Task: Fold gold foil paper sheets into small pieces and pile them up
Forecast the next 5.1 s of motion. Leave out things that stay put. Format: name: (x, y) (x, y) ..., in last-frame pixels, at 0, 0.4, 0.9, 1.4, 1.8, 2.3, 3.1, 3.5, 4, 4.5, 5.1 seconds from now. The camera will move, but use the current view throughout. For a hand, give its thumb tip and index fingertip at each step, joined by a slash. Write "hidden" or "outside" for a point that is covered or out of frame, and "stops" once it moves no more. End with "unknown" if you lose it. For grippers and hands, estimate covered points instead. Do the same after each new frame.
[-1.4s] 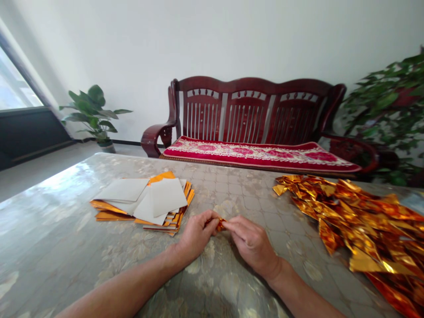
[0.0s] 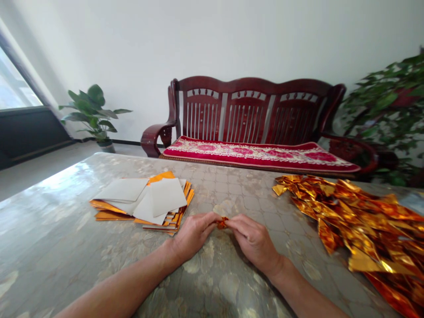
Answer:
folded gold foil paper piece: (222, 223) (221, 224) (221, 224) (221, 226) (220, 229) (219, 223) (220, 228) (220, 227) (223, 228) stops
left hand: (218, 225)/(224, 225) (216, 224)/(221, 227) (217, 226)/(224, 229) (216, 226)/(223, 230) (216, 228)/(222, 234) (212, 223)/(218, 214) (218, 221)/(220, 232) (216, 221)/(223, 227) (218, 223)/(224, 228) (219, 224)/(223, 232) (219, 228)/(217, 236)

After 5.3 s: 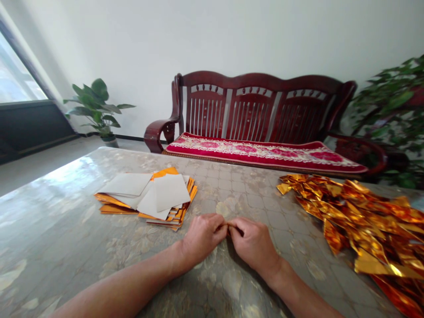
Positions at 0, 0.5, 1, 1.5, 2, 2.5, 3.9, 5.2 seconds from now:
folded gold foil paper piece: (229, 228) (225, 224) (225, 219) (225, 216) (228, 220) (227, 223) (226, 221) hidden
left hand: (222, 225)/(219, 234) (222, 221)/(221, 230) (219, 216)/(220, 224) (211, 214)/(223, 210) (220, 223)/(226, 222) (222, 226)/(227, 228) (221, 219)/(219, 229) (222, 232)/(223, 235)
right hand: (234, 225)/(225, 228) (230, 221)/(224, 225) (244, 225)/(230, 223) (240, 221)/(233, 223) (240, 222)/(234, 224) (236, 228)/(226, 227) (235, 226)/(225, 216) (233, 228)/(228, 238)

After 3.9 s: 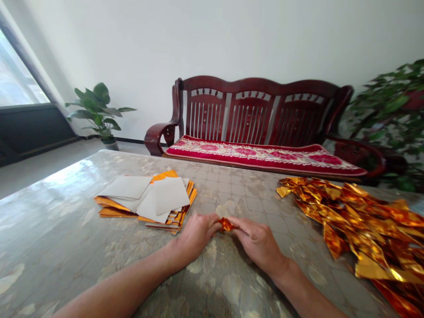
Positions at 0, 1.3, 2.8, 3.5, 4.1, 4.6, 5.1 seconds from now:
folded gold foil paper piece: (225, 224) hidden (222, 218) (226, 223) (226, 221) (227, 220) (267, 187)
left hand: (221, 222)/(219, 233) (221, 236)/(222, 239) (215, 218)/(220, 212) (216, 222)/(219, 226) (215, 221)/(216, 226) (216, 219)/(216, 225) (214, 219)/(223, 210)
right hand: (234, 230)/(224, 219) (232, 231)/(227, 241) (238, 226)/(228, 224) (237, 227)/(231, 228) (239, 225)/(234, 228) (241, 223)/(233, 224) (282, 197)/(274, 195)

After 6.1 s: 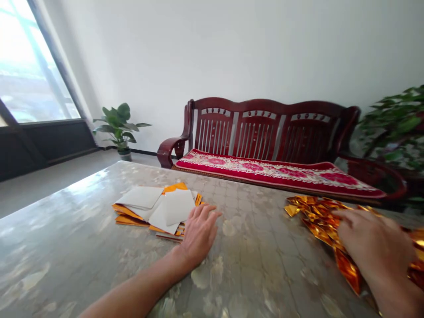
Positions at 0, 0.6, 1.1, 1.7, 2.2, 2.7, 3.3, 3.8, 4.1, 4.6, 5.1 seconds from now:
left hand: (214, 225)/(221, 214) (187, 219)/(190, 206) (184, 212)/(184, 212) (186, 214)/(185, 216) (188, 216)/(185, 216) (191, 218)/(189, 215) (180, 206)/(180, 205) (168, 201)/(169, 203) (169, 200)/(170, 202) (176, 202)/(175, 202) (174, 199)/(174, 203)
right hand: (340, 218)/(330, 211) (273, 231)/(261, 231) (269, 235)/(258, 235) stops

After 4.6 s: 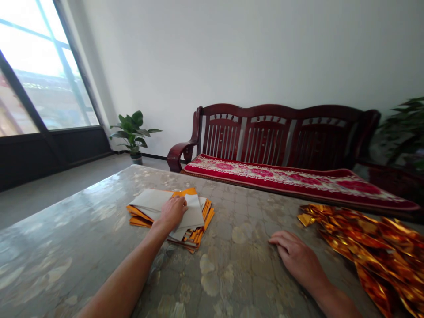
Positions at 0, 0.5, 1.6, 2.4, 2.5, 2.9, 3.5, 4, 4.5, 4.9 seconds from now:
white-backed gold foil sheet: (188, 212) (187, 215) (183, 217) (234, 253) (237, 251) (246, 239) (248, 236) stops
left hand: (185, 206)/(184, 206) (183, 204)/(183, 207) (190, 206)/(191, 208) (223, 237)/(228, 237) (227, 240)/(230, 239) (235, 260)/(236, 249) (238, 245)/(236, 250) (236, 242)/(233, 248) (232, 242)/(230, 246) (232, 240)/(232, 246)
right hand: (279, 243)/(269, 244) (279, 243)/(269, 244) (279, 244)/(269, 244) (248, 271)/(238, 255) (250, 270)/(240, 259) (255, 267)/(251, 257) (256, 253)/(255, 256) (256, 246)/(257, 254) (259, 244)/(256, 250) (260, 245)/(257, 250)

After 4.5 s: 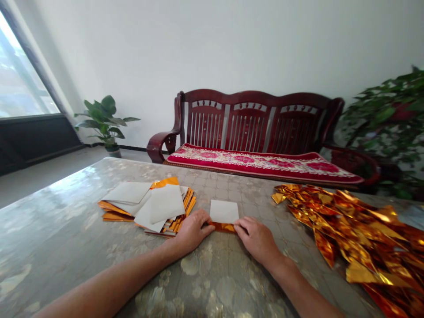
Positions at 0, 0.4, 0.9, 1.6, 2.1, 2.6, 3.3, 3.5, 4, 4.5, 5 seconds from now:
left hand: (212, 225)/(210, 229) (212, 223)/(212, 229) (214, 219)/(212, 228) (211, 219)/(209, 226) (211, 219)/(209, 226) (212, 219)/(209, 224) (213, 221)/(213, 216) (213, 222)/(222, 214) (217, 235)/(221, 233) (218, 236)/(224, 231) (215, 238)/(221, 230)
right hand: (237, 224)/(234, 229) (237, 225)/(235, 229) (238, 224)/(237, 229) (238, 224)/(237, 227) (238, 224)/(236, 226) (238, 224)/(235, 224) (238, 224)/(234, 223) (238, 224)/(234, 223) (238, 224)/(235, 221) (233, 230)/(226, 228) (237, 232)/(229, 228)

